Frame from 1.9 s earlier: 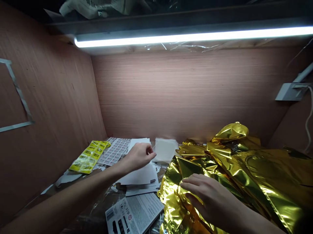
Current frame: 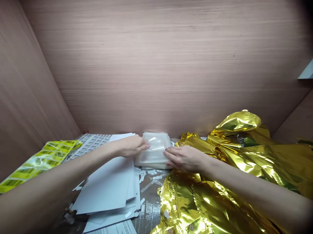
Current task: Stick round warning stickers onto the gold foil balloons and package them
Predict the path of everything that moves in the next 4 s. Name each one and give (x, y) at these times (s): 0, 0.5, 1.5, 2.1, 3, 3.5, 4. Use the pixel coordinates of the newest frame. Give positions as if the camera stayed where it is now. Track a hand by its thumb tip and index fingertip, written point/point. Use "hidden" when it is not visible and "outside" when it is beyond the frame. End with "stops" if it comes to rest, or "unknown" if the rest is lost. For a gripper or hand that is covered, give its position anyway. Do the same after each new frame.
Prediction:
bunch of clear plastic bags: (155, 148) (155, 145) (153, 147) (152, 147) (153, 147) (152, 142) (150, 135)
left hand: (151, 147)/(143, 153) (150, 152)/(148, 146) (138, 164)/(146, 157) (144, 167)/(151, 150) unknown
right hand: (166, 162)/(165, 157) (164, 138)/(168, 144) (166, 167)/(161, 159) (163, 161)/(160, 156) (163, 152)/(161, 153) (159, 158)/(163, 126) (155, 148)/(163, 121)

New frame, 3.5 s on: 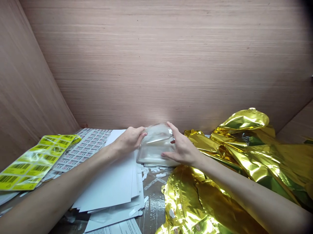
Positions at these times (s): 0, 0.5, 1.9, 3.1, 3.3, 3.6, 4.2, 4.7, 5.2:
bunch of clear plastic bags: (156, 138) (154, 131) (155, 136) (152, 132) (152, 132) (153, 135) (145, 122) (153, 132) (160, 131)
left hand: (147, 133)/(144, 138) (143, 127)/(136, 135) (149, 139)/(147, 141) (146, 135)/(140, 141) (146, 135)/(141, 141) (146, 137)/(142, 142) (138, 124)/(131, 131) (154, 143)/(154, 134) (145, 126)/(142, 127)
right hand: (163, 155)/(168, 122) (159, 145)/(167, 117) (165, 138)/(166, 143) (159, 133)/(162, 133) (156, 135)/(159, 133) (156, 148)/(157, 121) (150, 130)/(153, 128) (159, 142)/(160, 138) (177, 136)/(178, 126)

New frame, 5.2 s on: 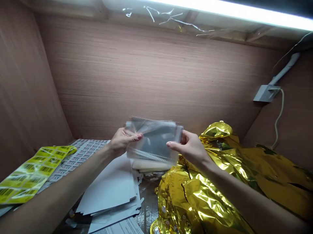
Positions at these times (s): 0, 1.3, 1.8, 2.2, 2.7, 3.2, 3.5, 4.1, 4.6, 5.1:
bunch of clear plastic bags: (154, 140) (154, 151) (152, 150) (158, 154) (154, 136) (152, 139) (150, 127) (150, 135) (151, 135) (149, 164)
left hand: (142, 136)/(140, 137) (150, 141)/(150, 145) (151, 142)/(151, 140) (155, 143)/(158, 143) (151, 141)/(146, 129) (154, 148)/(151, 144) (152, 139)/(149, 134) (153, 144)/(150, 140) (151, 149)/(149, 145) (145, 158)/(153, 159)
right hand: (167, 143)/(168, 136) (170, 152)/(162, 147) (166, 164)/(155, 155) (161, 150)/(158, 144) (155, 134)/(154, 133) (153, 142)/(152, 143) (151, 134)/(152, 136) (151, 136)/(150, 137) (151, 142)/(151, 141) (149, 155)/(148, 152)

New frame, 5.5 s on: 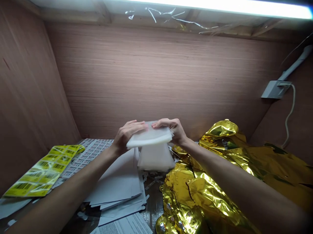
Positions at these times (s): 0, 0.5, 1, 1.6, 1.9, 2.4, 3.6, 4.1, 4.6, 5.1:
bunch of clear plastic bags: (150, 135) (159, 112) (172, 121) (162, 134) (158, 134) (161, 134) (154, 157) stops
left hand: (143, 137)/(148, 131) (149, 153)/(149, 142) unknown
right hand: (157, 131)/(154, 132) (160, 119)/(161, 118) (173, 123)/(175, 125) (165, 131)/(164, 130) (162, 129)/(162, 130) (166, 130)/(166, 129) (165, 157)/(156, 156) (167, 170)/(158, 165) (160, 178)/(155, 174) (163, 179)/(157, 181)

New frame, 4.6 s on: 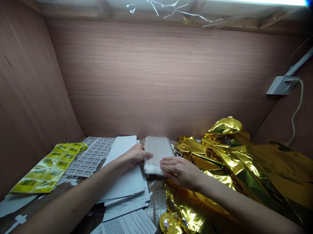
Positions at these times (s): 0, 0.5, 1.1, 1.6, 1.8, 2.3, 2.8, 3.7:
single clear plastic bag: hidden hidden hidden hidden hidden (158, 153) (156, 150) (153, 192)
left hand: (154, 151)/(153, 154) (153, 150)/(152, 154) (153, 152)/(152, 154) (154, 152)/(153, 154) (154, 152)/(153, 154) (153, 152)/(152, 155) (153, 148)/(152, 150) (154, 165)/(163, 194)
right hand: (163, 175)/(157, 171) (166, 176)/(160, 178) (160, 173)/(158, 177) (159, 170)/(153, 167) (160, 170)/(155, 171) (160, 163)/(155, 166) (159, 165)/(160, 164) outside/(165, 224)

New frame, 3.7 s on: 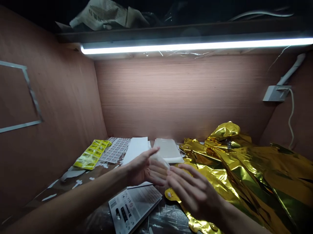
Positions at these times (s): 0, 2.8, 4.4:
printed packaging card with folded gold balloon: (134, 205) (201, 203) hidden
single clear plastic bag: (159, 164) (156, 144) (161, 160)
left hand: (160, 149)/(166, 169) (160, 133)/(158, 134) (172, 184)/(172, 179)
right hand: (177, 184)/(166, 178) (223, 206)/(225, 216) unknown

